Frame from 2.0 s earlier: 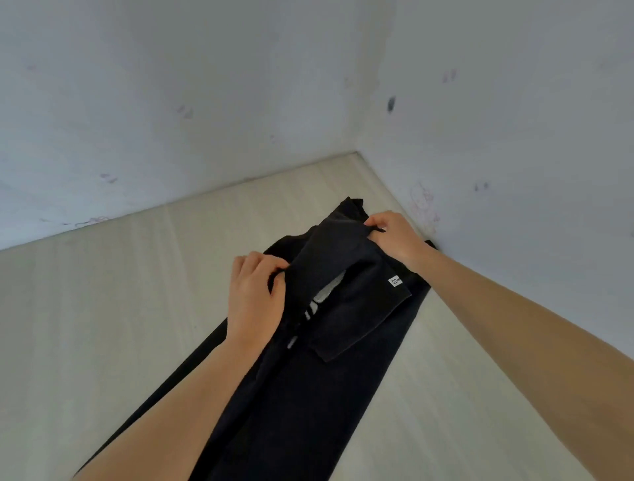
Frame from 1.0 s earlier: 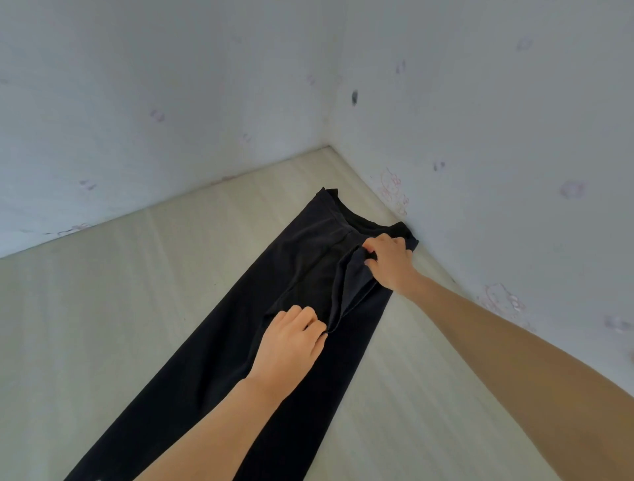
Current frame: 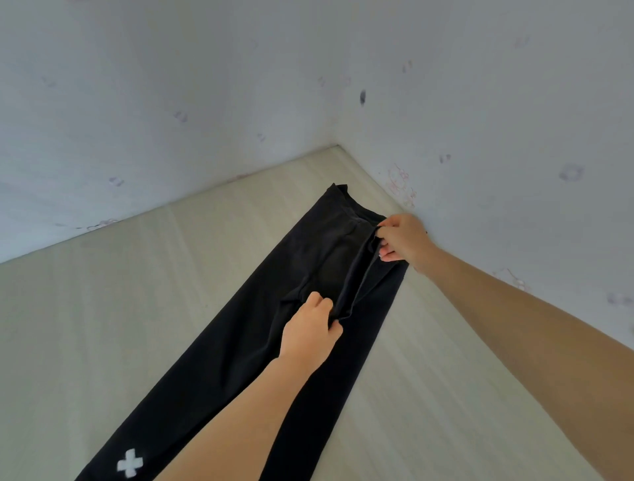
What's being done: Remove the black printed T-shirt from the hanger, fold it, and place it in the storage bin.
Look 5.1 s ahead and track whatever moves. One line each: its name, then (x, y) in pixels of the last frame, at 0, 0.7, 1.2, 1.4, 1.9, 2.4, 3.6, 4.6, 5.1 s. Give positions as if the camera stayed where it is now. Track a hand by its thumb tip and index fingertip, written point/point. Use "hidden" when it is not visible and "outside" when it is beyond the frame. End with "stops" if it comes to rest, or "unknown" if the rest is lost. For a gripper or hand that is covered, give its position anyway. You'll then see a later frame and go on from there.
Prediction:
black printed T-shirt: (277, 332) (288, 339) (286, 353) (286, 353) (278, 360) (262, 370) (321, 295) (255, 361) (289, 338)
left hand: (337, 315)/(328, 318) (300, 306)/(295, 288) (212, 359)/(222, 337) (166, 391)/(178, 364) (133, 436)/(131, 426) (107, 442)/(120, 423) (236, 312)/(233, 309) (103, 358)/(108, 349) (233, 240)/(237, 233)
right hand: (382, 234)/(376, 231) (337, 275)/(335, 257) (343, 356)/(348, 338) (320, 447)/(335, 423) outside outside (334, 380)/(348, 383) outside (392, 338)/(391, 327)

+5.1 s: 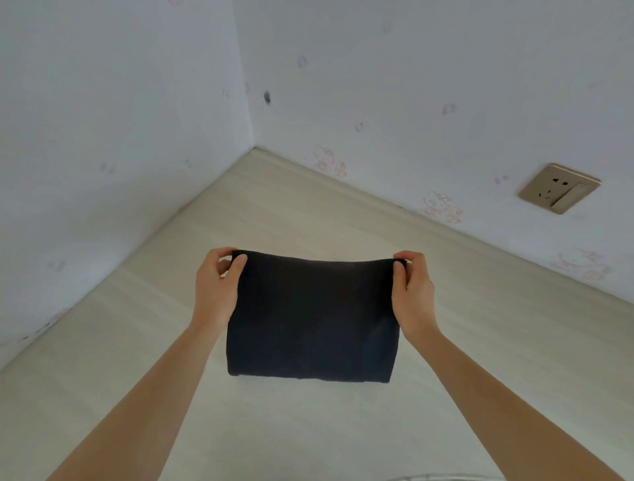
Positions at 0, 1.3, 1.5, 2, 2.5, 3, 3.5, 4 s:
black printed T-shirt: (313, 317) (314, 350) (314, 387) outside outside outside outside outside
left hand: (242, 255)/(239, 249) (259, 314)/(256, 324) (254, 353)/(254, 363) (306, 451)/(306, 464) outside outside outside outside
right hand: (402, 263)/(397, 256) (374, 324)/(376, 332) (378, 375)/(380, 380) outside outside outside outside outside

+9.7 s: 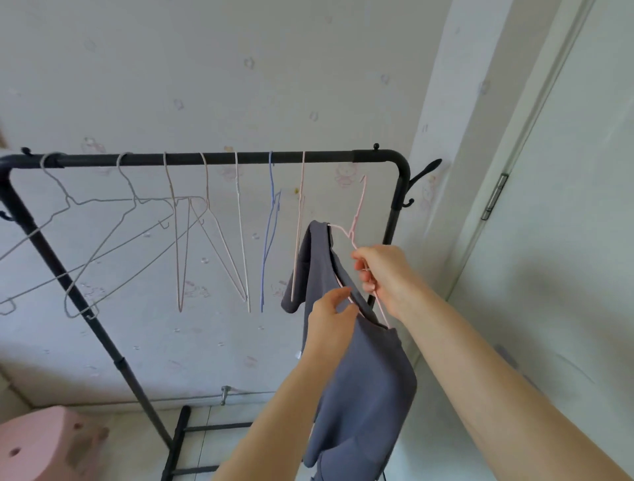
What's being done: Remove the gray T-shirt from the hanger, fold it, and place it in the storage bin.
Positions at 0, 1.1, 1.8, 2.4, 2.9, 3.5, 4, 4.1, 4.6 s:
gray T-shirt: (357, 372) (316, 410) (267, 427) (201, 404) (199, 394) (181, 397) outside outside hidden
pink wire hanger: (359, 273) (428, 365) (381, 316) (375, 247) (365, 237) (371, 230) hidden hidden hidden
left hand: (352, 308)/(351, 287) (238, 318)/(250, 329) (241, 320)/(252, 335) (197, 275)/(212, 279) (181, 257)/(194, 259) (146, 238)/(159, 239) unknown
right hand: (356, 262)/(357, 262) (477, 353)/(492, 390) (444, 311)/(439, 348) (371, 198)/(364, 204) (353, 211)/(350, 209) (261, 273)/(251, 259) (146, 437)/(129, 440) (78, 473)/outside unknown

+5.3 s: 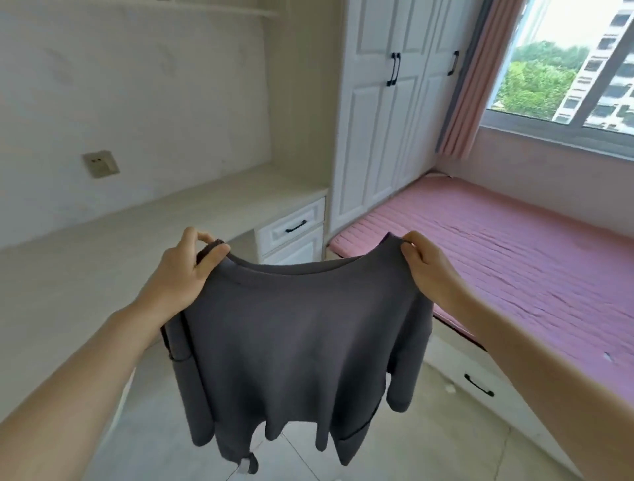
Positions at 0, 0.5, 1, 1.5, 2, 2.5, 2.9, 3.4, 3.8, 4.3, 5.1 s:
gray T-shirt: (302, 342) (231, 301) (142, 277) (73, 279) (68, 300) (56, 328) (67, 337) (70, 352) (70, 352) (80, 352) (64, 368)
left hand: (227, 242)/(216, 243) (99, 257)/(110, 270) outside outside outside outside outside (52, 278)/(30, 285) (67, 268)/(35, 275) (121, 236)/(116, 252) (72, 278)/(81, 277)
right hand: (407, 242)/(397, 250) (271, 188)/(268, 197) (182, 169)/(183, 177) (98, 159)/(102, 167) (27, 189)/(34, 195) (5, 228)/outside (30, 239)/(16, 247) (92, 243)/(76, 245) (101, 231)/(89, 233) (60, 236)/(69, 237) outside/(1, 240)

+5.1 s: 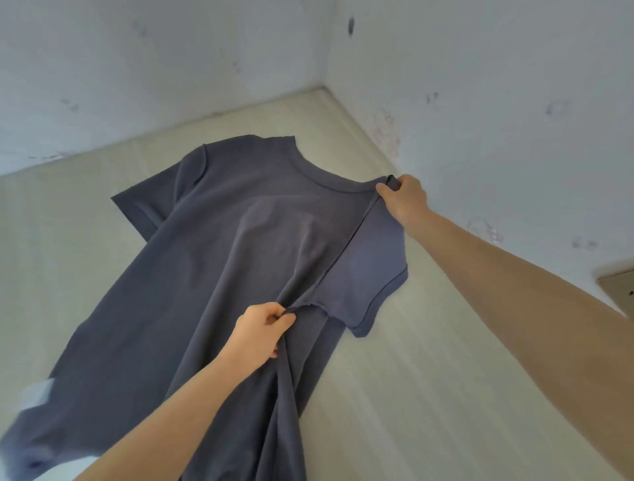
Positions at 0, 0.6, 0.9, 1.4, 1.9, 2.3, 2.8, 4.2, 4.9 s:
gray T-shirt: (223, 303) (222, 306) (229, 286) (233, 296) (233, 293) (238, 287) (230, 300) (266, 297) (253, 299)
left hand: (291, 315)/(289, 329) (277, 363)/(259, 347) (270, 425)/(255, 404) (242, 457)/(241, 474) (179, 448)/(179, 453) (192, 426)/(197, 401) (304, 354)/(310, 318) (139, 213)/(137, 208) (129, 218)/(124, 255)
right hand: (380, 183)/(390, 192) (311, 243)/(303, 229) (274, 357)/(251, 361) (271, 367)/(272, 365) (241, 346)/(241, 346) (274, 317)/(270, 313) (368, 259)/(385, 248) (230, 145)/(227, 135) (205, 144)/(207, 143)

